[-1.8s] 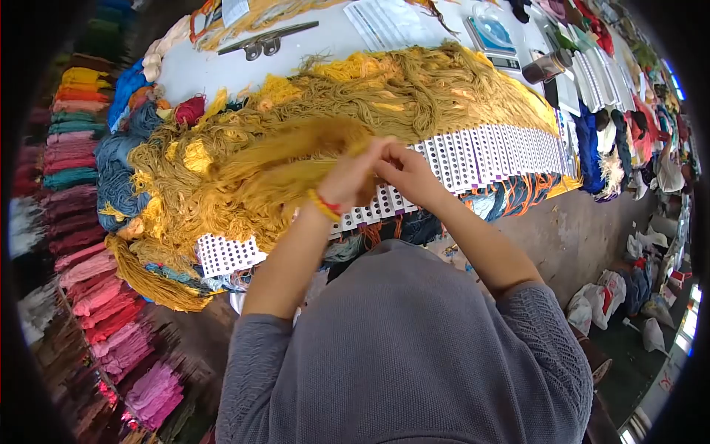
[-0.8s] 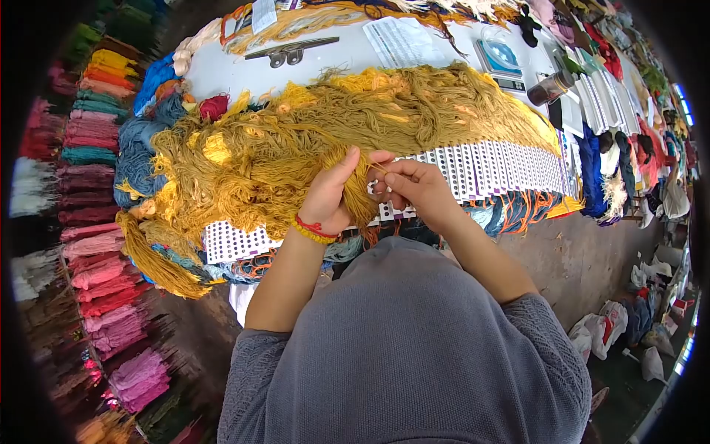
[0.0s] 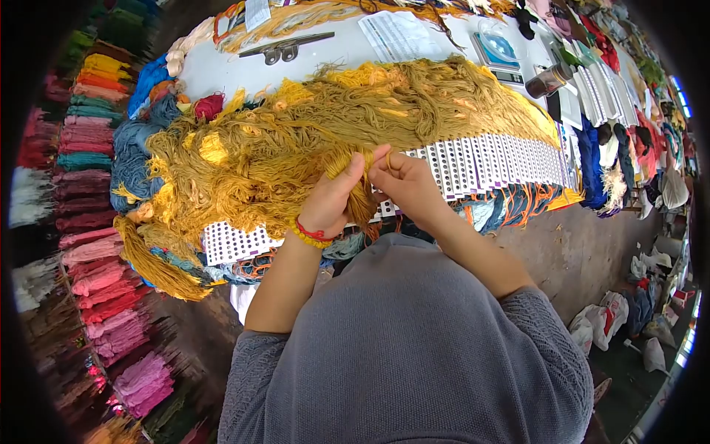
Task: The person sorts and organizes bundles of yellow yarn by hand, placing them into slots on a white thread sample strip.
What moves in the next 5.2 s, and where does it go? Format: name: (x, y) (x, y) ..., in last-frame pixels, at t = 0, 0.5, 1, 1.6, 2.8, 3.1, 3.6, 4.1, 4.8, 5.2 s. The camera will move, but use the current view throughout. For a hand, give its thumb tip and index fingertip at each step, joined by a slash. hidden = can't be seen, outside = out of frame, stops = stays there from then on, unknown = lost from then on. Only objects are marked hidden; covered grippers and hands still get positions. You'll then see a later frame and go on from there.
left hand: (349, 149)/(383, 151) (347, 155)/(382, 155) (363, 166)/(377, 158) (368, 175)/(376, 166) (335, 154)/(372, 155) (332, 151)/(371, 151) (345, 153)/(371, 156) (348, 152)/(374, 147) (352, 159)/(378, 154) (366, 167)/(373, 160)
right hand: (372, 171)/(369, 175) (371, 175)/(367, 177) (373, 176)/(376, 180) (376, 176)/(381, 183) (367, 183)/(362, 176) (385, 172)/(381, 169) (385, 162)/(378, 165) (375, 170)/(377, 182) (371, 176)/(370, 178) (374, 177)/(374, 179)

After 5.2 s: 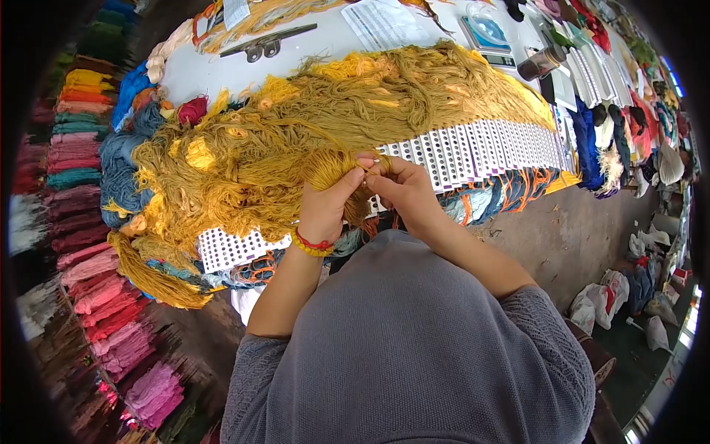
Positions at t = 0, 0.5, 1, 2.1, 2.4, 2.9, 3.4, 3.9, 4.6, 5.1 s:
large mustard-yellow yarn bundle: (305, 172) (304, 173) (263, 189) (309, 148) (316, 146) (310, 145) (316, 142) (300, 151) (312, 149) (320, 166)
thin bunch of mustard-yellow yarn strands: (383, 163) (380, 168) (397, 143) (459, 125) (461, 128) (455, 131) (445, 131) (397, 145) hidden hidden
left hand: (360, 168)/(366, 159) (344, 170)/(358, 171) (208, 181)/(206, 191) (391, 148)/(393, 149) (392, 147)/(395, 148) (379, 152)/(374, 153) (388, 144)/(398, 146) (337, 157)/(339, 161) (375, 143)/(386, 145) (364, 142)/(390, 140)
right hand: (369, 177)/(369, 179) (380, 174)/(384, 178) (468, 115)/(469, 121) (403, 150)/(405, 145) (399, 148)/(404, 145) (400, 152)/(406, 143) (404, 152)/(406, 147) (393, 157)/(398, 142) (378, 167)/(376, 160) (393, 176)/(388, 175)

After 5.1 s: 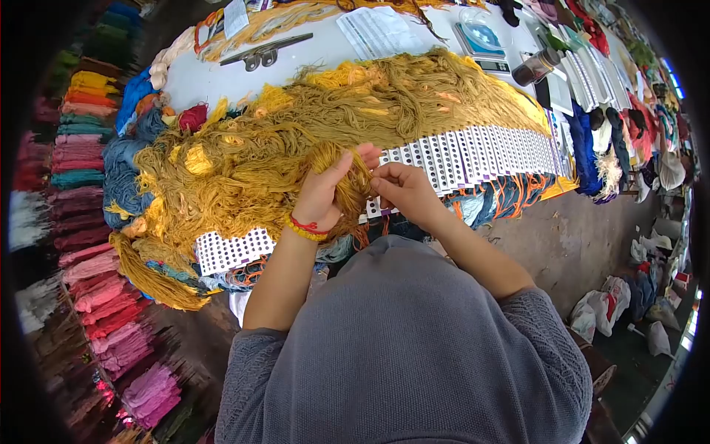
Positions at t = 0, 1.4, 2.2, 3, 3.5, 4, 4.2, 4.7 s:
large mustard-yellow yarn bundle: (302, 173) (287, 187) (280, 178) stops
left hand: (343, 149)/(371, 147) (341, 175)/(350, 170) (330, 169)/(336, 149) (339, 180)/(335, 149) (340, 182)/(335, 151) (340, 179)/(333, 151) (339, 176)/(336, 151) (338, 173)/(340, 152)
right hand: (374, 182)/(369, 182) (398, 160)/(376, 172) (351, 192)/(350, 193) (359, 194)/(357, 192) (358, 194)/(359, 196) (364, 186)/(362, 187) (357, 193)/(358, 193) (346, 195)/(344, 191)

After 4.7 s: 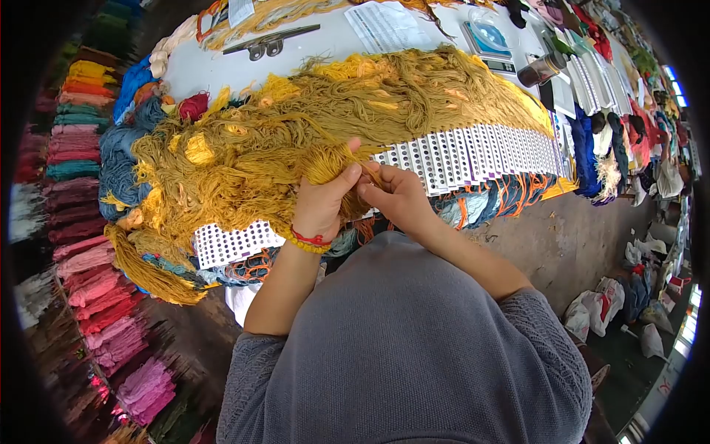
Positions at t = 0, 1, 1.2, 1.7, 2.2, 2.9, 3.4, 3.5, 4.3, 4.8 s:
large mustard-yellow yarn bundle: (300, 170) (304, 162) (288, 164) (222, 186) (315, 141) (320, 144) (318, 141) (318, 138) (314, 144) (261, 169)
thin bunch of mustard-yellow yarn strands: (372, 175) (382, 162) (359, 138) (437, 135) (466, 127) (467, 131) (465, 132) (464, 131) (438, 138) (358, 150)
left hand: (357, 164)/(357, 143) (353, 166)/(358, 150) (331, 160)/(338, 170) (144, 181)/(151, 180) (393, 149)/(394, 151) (402, 148)/(403, 149) (392, 152)/(384, 148) (394, 151)/(385, 149) (346, 154)/(350, 159) (250, 137)/(253, 144)
right hand: (362, 188)/(359, 183) (384, 172)/(388, 172) (394, 140)/(400, 142) (565, 129)/(562, 131) (411, 143)/(411, 142) (407, 146)/(412, 144) (412, 154)/(417, 145) (412, 154)/(417, 145) (402, 159)/(409, 144) (406, 155)/(410, 143)

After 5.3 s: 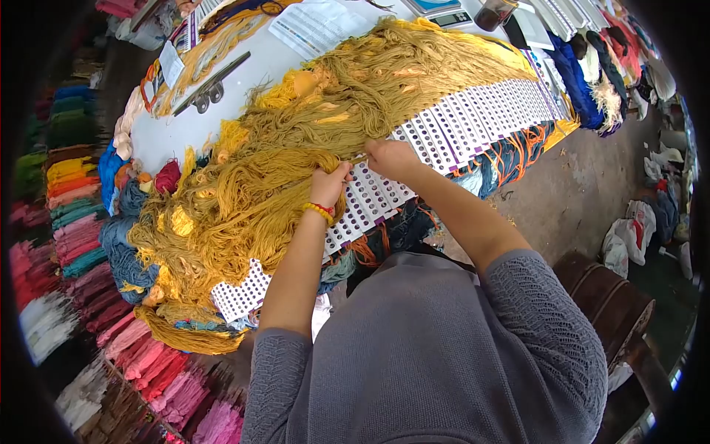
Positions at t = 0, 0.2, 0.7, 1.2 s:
large mustard-yellow yarn bundle: (272, 189) (273, 183) (283, 180) (240, 191)
thin bunch of mustard-yellow yarn strands: (355, 159) (357, 157) (366, 153) (323, 176)
left hand: (346, 163)/(351, 168) (352, 158)/(354, 164) (366, 157)/(367, 163) (216, 155)/(218, 159)

